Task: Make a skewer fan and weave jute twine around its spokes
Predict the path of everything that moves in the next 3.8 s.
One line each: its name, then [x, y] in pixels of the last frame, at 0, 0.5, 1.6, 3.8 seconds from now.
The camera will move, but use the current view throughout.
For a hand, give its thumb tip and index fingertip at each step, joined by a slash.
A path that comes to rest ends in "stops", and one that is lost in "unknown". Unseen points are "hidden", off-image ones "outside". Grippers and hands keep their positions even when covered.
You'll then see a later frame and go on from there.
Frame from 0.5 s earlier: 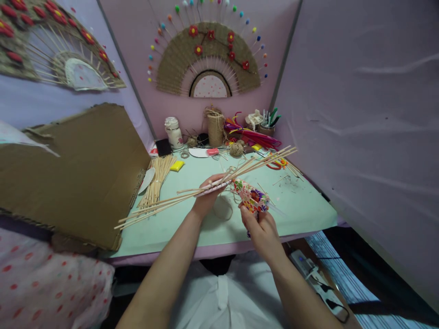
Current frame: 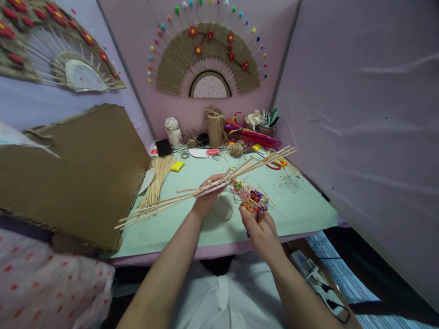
floral-patterned hot glue gun: [252, 198] [252, 198] [250, 201] [266, 201]
right hand: [242, 207]/[246, 224] [241, 206]/[246, 223] [239, 209]/[236, 217] [254, 207]/[253, 201]

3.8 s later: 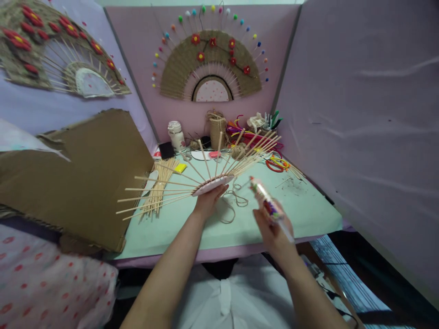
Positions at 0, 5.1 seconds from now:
floral-patterned hot glue gun: [268, 204] [290, 204]
right hand: [256, 210]/[255, 204] [217, 193]/[214, 176]

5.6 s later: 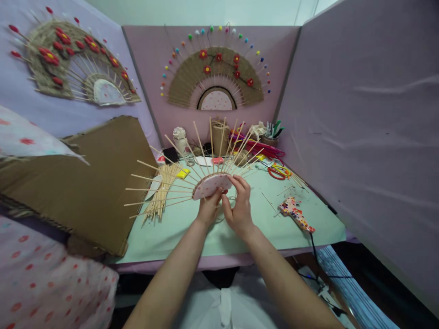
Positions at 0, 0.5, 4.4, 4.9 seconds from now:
skewer fan with floral half-circle base: [212, 185] [216, 185] [242, 171] [241, 171]
right hand: [225, 196]/[231, 179] [224, 193]/[229, 176] [250, 163]/[246, 164] [251, 164]/[245, 164]

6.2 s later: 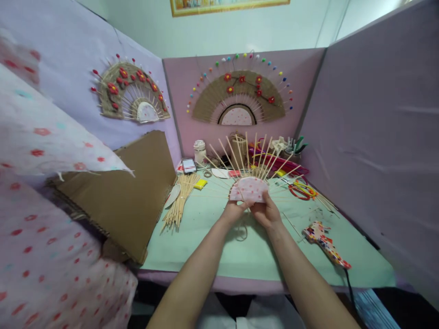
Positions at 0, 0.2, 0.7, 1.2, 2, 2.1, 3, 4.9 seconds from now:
skewer fan with floral half-circle base: [248, 188] [243, 190] [236, 188] [237, 191] [236, 188] [235, 188] [241, 195] [239, 198]
jute twine strand: [241, 230] [241, 230] [248, 217] [250, 217] [252, 217] [249, 218] [241, 225] [242, 226]
right hand: [264, 187]/[256, 185] [258, 191]/[252, 189] [253, 195]/[258, 192] [251, 196]/[255, 193] [262, 194]/[260, 198] [259, 196]/[258, 193] [253, 199]/[258, 186] [249, 204]/[251, 192]

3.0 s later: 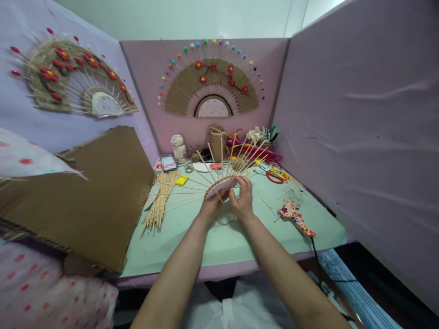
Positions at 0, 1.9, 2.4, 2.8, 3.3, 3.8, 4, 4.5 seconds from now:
skewer fan with floral half-circle base: [221, 186] [218, 190] [219, 190] [218, 190] [211, 187] [213, 186] stops
jute twine strand: [225, 216] [226, 216] [226, 216] [226, 216] [227, 198] [226, 205] [226, 205] [228, 201]
right hand: [232, 190]/[236, 176] [229, 194]/[229, 182] [231, 194]/[232, 183] [228, 195]/[227, 184] [231, 188]/[232, 192] [220, 196]/[223, 194] [223, 194]/[223, 194] [228, 189]/[227, 189]

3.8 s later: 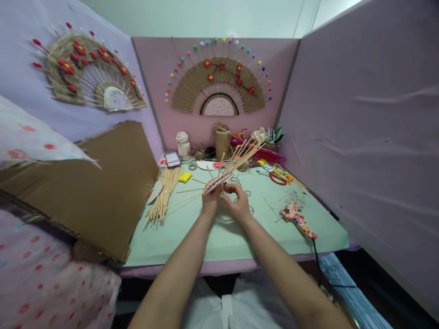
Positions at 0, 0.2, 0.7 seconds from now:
right hand: [223, 194]/[226, 192] [226, 191]/[225, 192] [231, 187]/[230, 187]

